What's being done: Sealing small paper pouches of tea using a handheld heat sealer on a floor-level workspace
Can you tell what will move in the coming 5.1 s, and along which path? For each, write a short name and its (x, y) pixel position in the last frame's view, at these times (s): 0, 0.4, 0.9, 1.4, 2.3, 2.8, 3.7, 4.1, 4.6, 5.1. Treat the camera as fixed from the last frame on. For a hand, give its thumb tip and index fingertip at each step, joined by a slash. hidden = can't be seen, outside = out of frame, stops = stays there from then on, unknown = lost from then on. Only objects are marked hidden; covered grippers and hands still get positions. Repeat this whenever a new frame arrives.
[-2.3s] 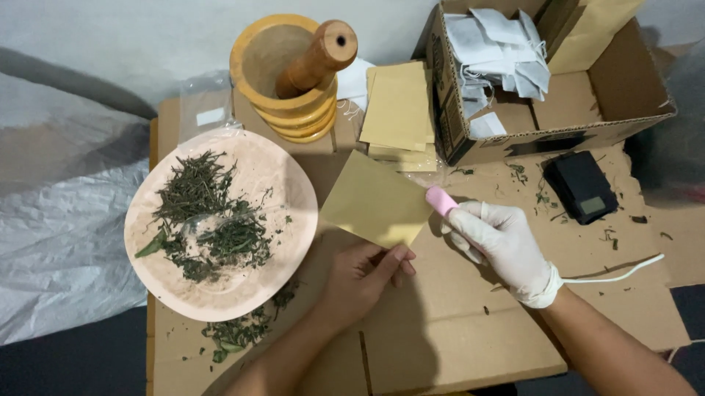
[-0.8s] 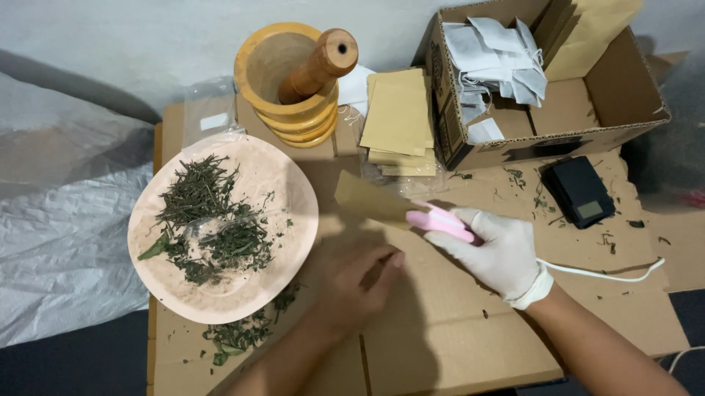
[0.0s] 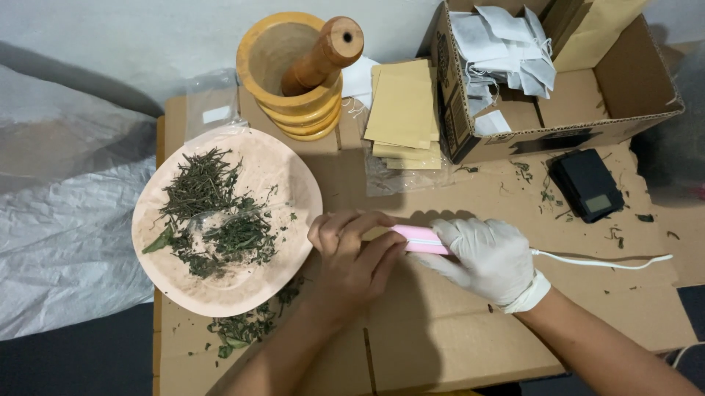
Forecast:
brown kraft paper pouch: (372, 233) (384, 205) (396, 173) (382, 187) (370, 198) (371, 199) (372, 196) (376, 198) (372, 197) (375, 203)
pink handheld heat sealer: (421, 239) (422, 238) (440, 221) (431, 232) (427, 238) (423, 240) (420, 246) (421, 249) (422, 251) (433, 241)
left hand: (408, 244)/(404, 238) (413, 254)/(407, 248) (395, 235)/(397, 230) (395, 241)/(400, 242) (378, 232)/(376, 226) (376, 231)/(374, 223) (376, 231)/(380, 228) (379, 232)/(382, 231) (376, 231)/(378, 221) (380, 230)/(383, 242)
right hand: (421, 246)/(436, 226) (416, 241)/(432, 225) (438, 233)/(432, 235) (430, 245)/(419, 235) (424, 252)/(415, 238) (419, 254)/(422, 246) (416, 260)/(414, 252) (416, 261)/(420, 251) (418, 264)/(423, 261) (424, 252)/(429, 246)

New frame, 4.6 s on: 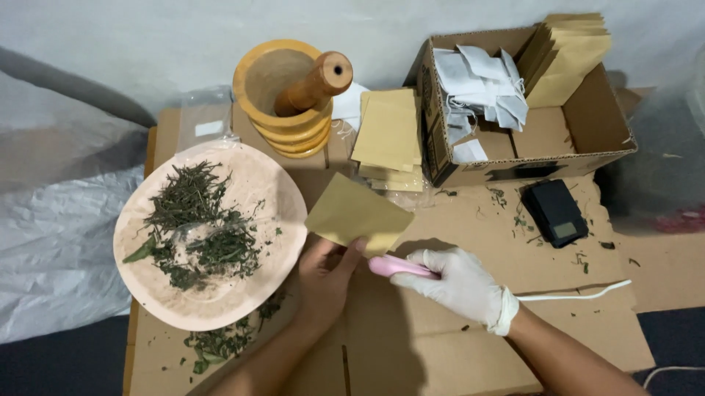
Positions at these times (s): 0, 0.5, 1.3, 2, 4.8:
pink handheld heat sealer: (405, 268) (416, 260) (442, 240) (396, 267) (417, 263)
left hand: (361, 248)/(363, 238) (366, 246)/(369, 258) (386, 265)/(390, 274) (377, 271)/(365, 274) (505, 103)/(504, 96)
right hand: (401, 280)/(406, 278) (407, 269)/(412, 263) (437, 229)/(431, 250) (379, 294)/(398, 241) unknown

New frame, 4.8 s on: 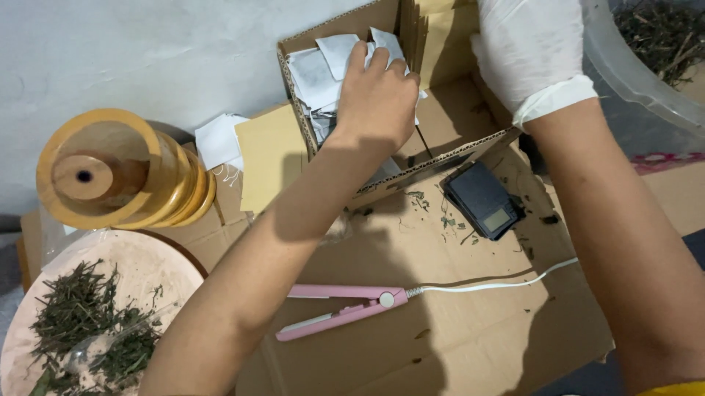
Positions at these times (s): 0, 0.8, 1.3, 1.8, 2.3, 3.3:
pink handheld heat sealer: (344, 306) (344, 306) (344, 306) (344, 306) (344, 306) (351, 265)
white tea bag: (339, 53) (347, 54) (351, 55) (327, 95) (274, 281) (268, 279)
left hand: (401, 98)/(398, 89) (386, 55)/(386, 39) (306, 88)/(306, 56) (295, 149)/(270, 93) (216, 296)/(299, 266) (258, 303)/(260, 277)

